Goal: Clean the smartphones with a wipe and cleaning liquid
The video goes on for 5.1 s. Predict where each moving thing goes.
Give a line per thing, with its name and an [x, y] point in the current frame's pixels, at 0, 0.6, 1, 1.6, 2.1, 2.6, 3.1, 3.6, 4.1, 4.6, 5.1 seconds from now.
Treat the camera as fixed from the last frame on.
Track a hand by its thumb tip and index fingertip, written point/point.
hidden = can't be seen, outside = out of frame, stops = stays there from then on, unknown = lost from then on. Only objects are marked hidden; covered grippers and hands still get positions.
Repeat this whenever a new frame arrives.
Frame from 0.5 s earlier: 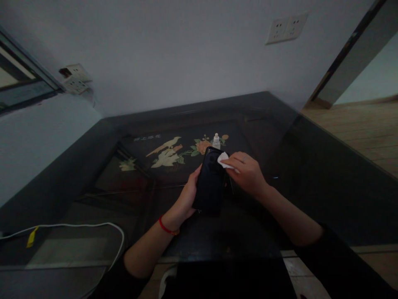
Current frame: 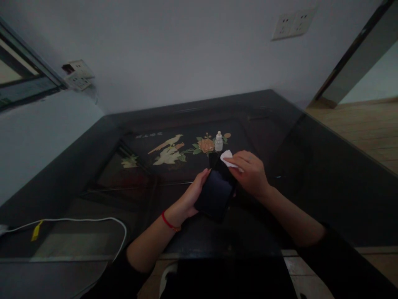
black phone case with camera ring: [217, 190] [217, 184] [209, 177] [217, 188] [219, 188] [214, 182] [213, 182] [215, 183] [213, 184] [218, 190] [215, 185]
white wipe: [228, 159] [211, 185] [211, 200] [226, 159] [226, 160] [224, 165] [220, 172] [226, 163] [220, 172] [222, 167] [217, 173]
left hand: [209, 170]/[224, 171] [207, 167]/[219, 169] [198, 164]/[211, 166] [208, 169]/[218, 162] [211, 170]/[217, 160] [206, 166]/[212, 156] [205, 166]/[212, 156] [208, 169]/[214, 157] [204, 166]/[212, 156] [211, 168]/[224, 164] [203, 163]/[215, 158]
right hand: [227, 165]/[223, 163] [212, 187]/[209, 188] [210, 201]/[209, 201] [228, 164]/[223, 164] [227, 165]/[222, 165] [228, 168]/[224, 170] [225, 174]/[221, 176] [230, 165]/[225, 165] [224, 175]/[219, 177] [225, 171]/[218, 171] [218, 180]/[213, 181]

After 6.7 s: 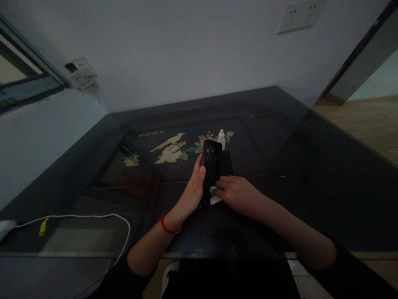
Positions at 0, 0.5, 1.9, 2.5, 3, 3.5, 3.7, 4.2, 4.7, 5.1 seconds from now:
black phone case with camera ring: [211, 169] [215, 178] [217, 181] [222, 194] [223, 191] [222, 186] [221, 183] [213, 179] [211, 177] [213, 180]
white wipe: [215, 195] [222, 173] [234, 160] [228, 161] [223, 171] [216, 186] [211, 201] [214, 212] [224, 183] [221, 203]
left hand: [202, 165]/[206, 152] [207, 167]/[215, 156] [210, 169]/[219, 162] [215, 172]/[235, 178] [211, 169]/[228, 169] [207, 166]/[225, 166] [206, 166]/[225, 167] [200, 165]/[218, 166] [203, 167]/[219, 175] [212, 168]/[216, 168]
right hand: [219, 191]/[216, 193] [227, 176]/[224, 178] [238, 162]/[233, 162] [230, 161]/[227, 160] [227, 171]/[219, 170] [218, 188]/[212, 190] [215, 196]/[209, 198] [212, 206]/[211, 209] [225, 185]/[217, 184] [223, 203]/[211, 201]

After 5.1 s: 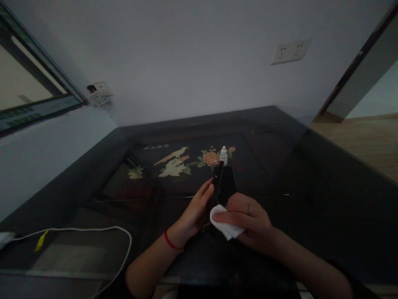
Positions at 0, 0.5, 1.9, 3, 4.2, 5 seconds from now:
black phone case with camera ring: [216, 197] [214, 192] [212, 191] [226, 208] [225, 209] [220, 196]
white wipe: [224, 222] [224, 209] [212, 240] [246, 173] [224, 195] [216, 209]
left hand: [215, 184]/[219, 184] [214, 190]/[215, 182] [199, 178]/[224, 181] [215, 189]/[239, 202] [212, 186]/[233, 195] [201, 182]/[226, 183]
right hand: [226, 222]/[214, 219] [226, 210]/[216, 208] [211, 227]/[209, 228] [248, 177]/[237, 174] [225, 198]/[219, 196] [218, 208]/[212, 208]

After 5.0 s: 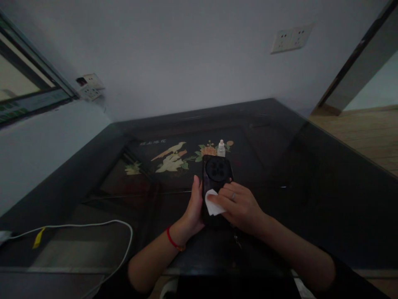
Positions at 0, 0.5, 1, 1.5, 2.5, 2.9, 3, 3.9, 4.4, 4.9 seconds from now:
black phone case with camera ring: [217, 189] [206, 185] [211, 188] [212, 187] [210, 187] [214, 191] [219, 195] [216, 194] [223, 203] [226, 203]
white wipe: [213, 203] [215, 220] [227, 184] [225, 184] [218, 202] [235, 174] [243, 166] [227, 191] [227, 188] [237, 175]
left hand: [198, 176]/[223, 176] [188, 171]/[216, 170] [194, 172]/[219, 173] [195, 172]/[218, 172] [192, 172]/[218, 171] [196, 174]/[221, 172] [201, 176]/[227, 177] [197, 174]/[220, 175] [209, 181]/[229, 183] [212, 182]/[231, 180]
right hand: [216, 201]/[209, 201] [216, 213]/[210, 213] [229, 187]/[221, 185] [228, 187]/[221, 187] [219, 200]/[213, 200] [236, 177]/[230, 175] [241, 172]/[234, 170] [230, 188]/[223, 186] [230, 186]/[220, 183] [236, 179]/[229, 175]

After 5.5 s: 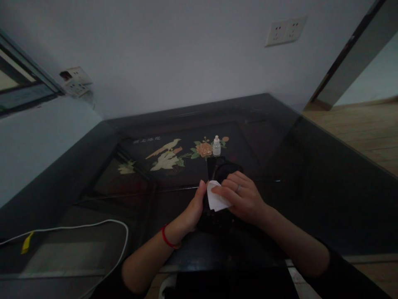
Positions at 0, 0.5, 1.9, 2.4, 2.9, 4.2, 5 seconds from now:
black phone case with camera ring: [222, 198] [214, 195] [211, 198] [211, 190] hidden [204, 184] [217, 205]
white wipe: [216, 196] [223, 184] [227, 176] [206, 212] [201, 227] [225, 186] [247, 161]
left hand: [205, 177]/[225, 181] [199, 173]/[221, 175] [215, 185]/[221, 177] [207, 173]/[219, 184] unknown
right hand: [224, 186]/[216, 189] [227, 181]/[220, 182] [228, 179]/[219, 175] [207, 206]/[199, 205] [200, 221]/[204, 225] [226, 192]/[214, 189] [237, 161]/[234, 163]

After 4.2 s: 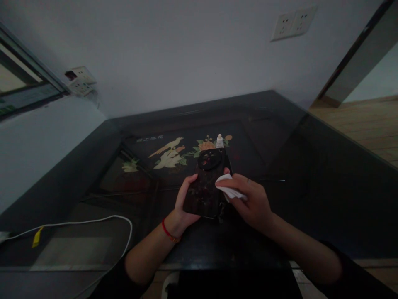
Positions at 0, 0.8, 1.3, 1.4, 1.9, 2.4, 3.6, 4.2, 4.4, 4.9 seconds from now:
black phone case with camera ring: [206, 184] [220, 205] [226, 216] [226, 218] [225, 218] [194, 171] stops
white wipe: [228, 186] [251, 160] [243, 166] [241, 170] [241, 172] [238, 164] [237, 164] [242, 161] [249, 158] [253, 151]
black smartphone: [222, 176] [222, 176] [222, 176] [222, 176] [222, 176] [222, 176] [223, 179] [222, 173] [219, 177] [225, 189]
left hand: [198, 175]/[214, 172] [213, 182]/[243, 199] [219, 189]/[245, 207] [221, 192]/[245, 210] [224, 202]/[241, 208] [200, 174]/[199, 161] [216, 174]/[207, 162] [217, 172]/[210, 157] [210, 174]/[206, 157] [220, 189]/[213, 168]
right hand: [229, 191]/[216, 188] [241, 161]/[237, 163] [240, 169]/[234, 173] [239, 174]/[233, 179] [240, 174]/[237, 180] [237, 163]/[241, 170] [235, 163]/[232, 163] [238, 159]/[235, 158] [244, 155]/[241, 156] [249, 153]/[244, 151]

